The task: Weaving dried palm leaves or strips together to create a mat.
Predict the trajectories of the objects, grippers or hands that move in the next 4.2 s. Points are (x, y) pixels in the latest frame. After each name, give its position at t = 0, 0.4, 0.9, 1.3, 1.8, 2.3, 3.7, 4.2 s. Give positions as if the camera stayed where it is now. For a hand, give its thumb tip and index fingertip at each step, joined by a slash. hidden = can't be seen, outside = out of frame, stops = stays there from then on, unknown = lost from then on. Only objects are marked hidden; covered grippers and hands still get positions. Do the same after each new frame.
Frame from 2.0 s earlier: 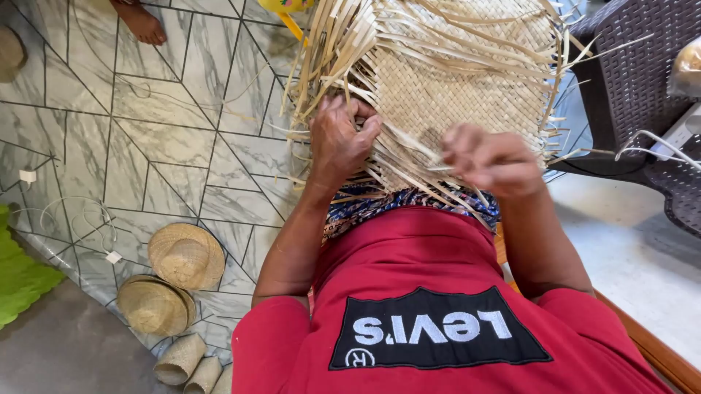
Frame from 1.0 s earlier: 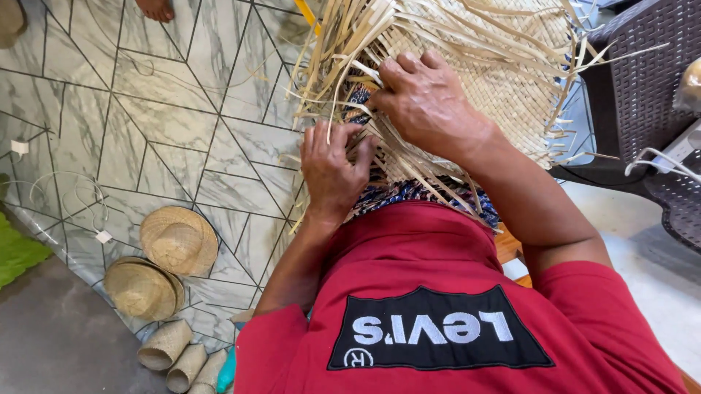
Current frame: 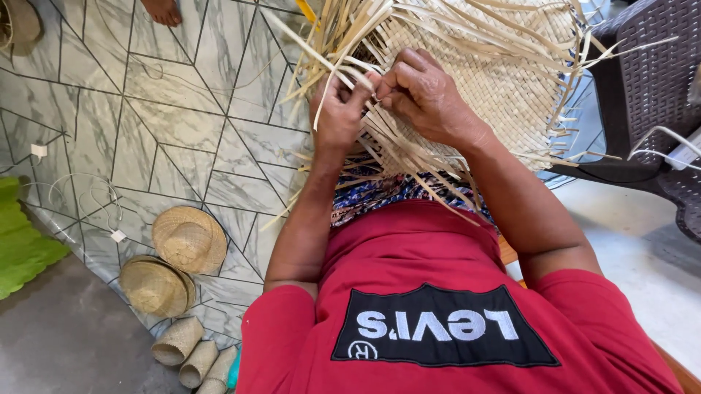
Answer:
partly woven palm-leaf mat: (473, 79) (476, 77) (475, 79) (475, 76) (482, 77) (480, 81) (455, 67) (455, 70)
left hand: (374, 79)/(361, 82) (201, 167)/(255, 101) (265, 214)/(269, 212) (370, 106)/(353, 94) (374, 114)/(363, 123) (365, 122)/(360, 118) (365, 111)/(365, 103) (368, 108)/(362, 105)
right hand: (379, 98)/(389, 99) (384, 99)/(388, 97) (379, 100)/(384, 99) (388, 89)/(376, 90) (388, 83)/(385, 68) (386, 95)/(383, 71) (352, 88)/(361, 78) (350, 84)/(359, 77)

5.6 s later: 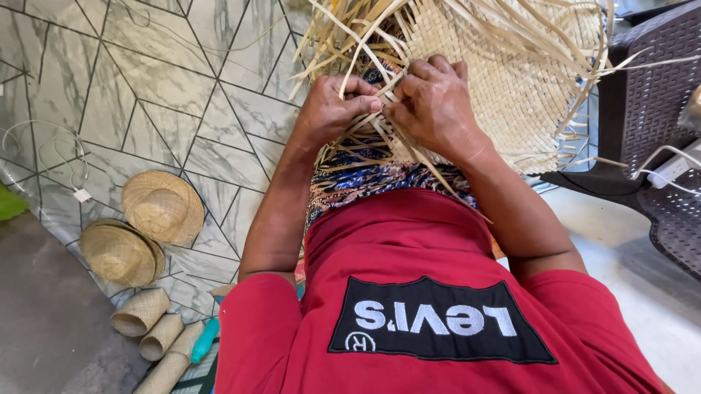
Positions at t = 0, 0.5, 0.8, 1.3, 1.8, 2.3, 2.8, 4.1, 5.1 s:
left hand: (379, 107)/(376, 100) (379, 116)/(379, 96) (379, 115)/(379, 95) (381, 90)/(376, 95) (376, 90)/(371, 97) (375, 89)/(374, 93) (399, 96)/(401, 101) (386, 97)/(376, 96) (389, 86)/(390, 86)
right hand: (392, 106)/(407, 106) (394, 114)/(410, 113) (395, 113)/(410, 112) (390, 78)/(397, 80) (362, 88)/(387, 77) (388, 122)/(393, 124) (419, 113)/(422, 126) (386, 69)/(392, 66) (445, 127)/(450, 112)

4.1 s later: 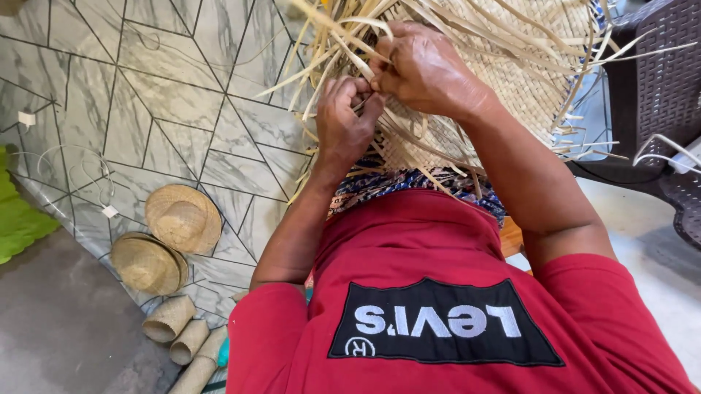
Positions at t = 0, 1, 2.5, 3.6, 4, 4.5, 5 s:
left hand: (379, 97)/(371, 97) (382, 87)/(383, 87) (397, 84)/(387, 92) unknown
right hand: (378, 69)/(384, 66) (432, 125)/(434, 110) (464, 74)/(495, 52) (402, 116)/(405, 102) (400, 113)/(402, 97) (414, 76)/(413, 76) (391, 68)/(394, 66)

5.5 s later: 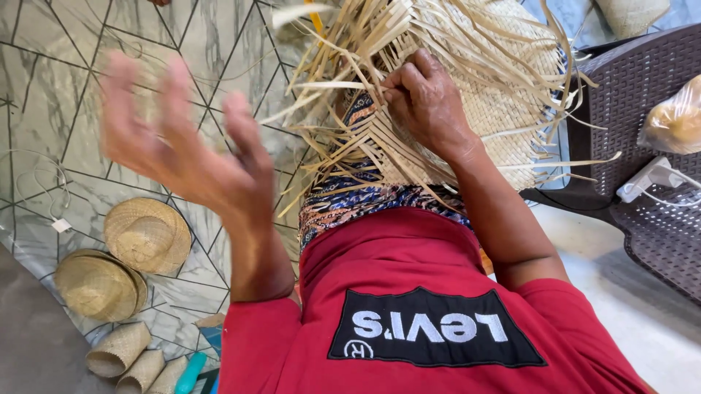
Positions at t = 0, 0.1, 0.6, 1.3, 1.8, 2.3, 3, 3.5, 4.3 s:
left hand: (248, 106)/(231, 80) (342, 147)/(355, 124) (394, 115)/(392, 101) (243, 179)/(240, 167) (352, 153)/(351, 148) (368, 117)/(367, 117) (369, 124)/(370, 118) (365, 123)/(367, 118) (369, 121)/(373, 115)
right hand: (388, 89)/(394, 90) (390, 87)/(395, 89) (396, 89)/(397, 91) (392, 97)/(390, 94) (390, 104)/(382, 97) (397, 101)/(396, 80) (412, 90)/(413, 81) (394, 110)/(394, 107) (381, 122)/(392, 121)

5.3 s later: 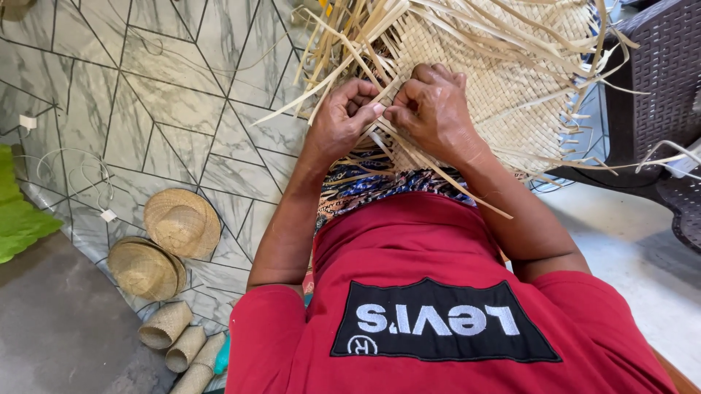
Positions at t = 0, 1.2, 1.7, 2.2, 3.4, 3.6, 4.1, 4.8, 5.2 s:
left hand: (379, 108)/(380, 101) (378, 109)/(378, 104) (373, 101)/(378, 100) (376, 94)/(376, 99) (382, 102)/(376, 110) (380, 99)/(378, 97) (384, 101)/(383, 101) (379, 88)/(381, 92) (379, 89)/(382, 93)
right hand: (384, 113)/(405, 116) (365, 79)/(373, 84) (377, 113)/(397, 113) (429, 122)/(439, 122) (405, 69)/(407, 65) (390, 66)/(392, 63) (363, 69)/(389, 65) (420, 113)/(424, 108) (396, 105)/(407, 105)

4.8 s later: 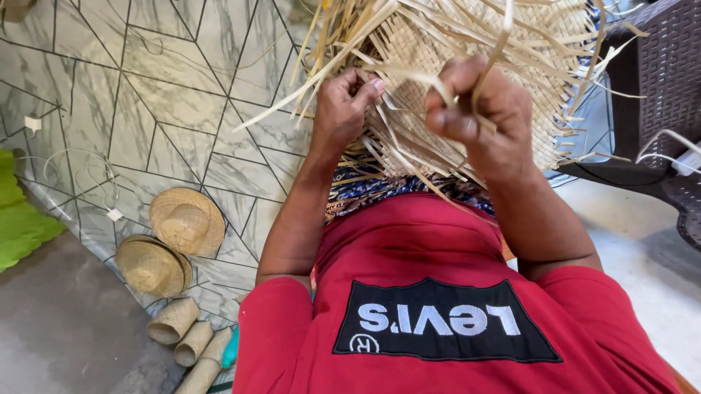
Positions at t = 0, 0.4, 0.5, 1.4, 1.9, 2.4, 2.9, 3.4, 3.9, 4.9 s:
left hand: (378, 86)/(380, 90) (378, 87)/(381, 91) (379, 88)/(381, 92) (381, 98)/(377, 106) (377, 88)/(382, 77) (394, 94)/(390, 101) (406, 90)/(401, 93) (402, 99)/(406, 88) (408, 101)/(405, 93) outside/(241, 4)
right hand: (419, 111)/(422, 106) (395, 103)/(407, 103) (392, 97)/(402, 102) (380, 73)/(390, 70) (402, 90)/(408, 83) (401, 126)/(408, 122) (556, 121)/(552, 113) outside (405, 166)/(416, 141) (393, 141)/(407, 118)

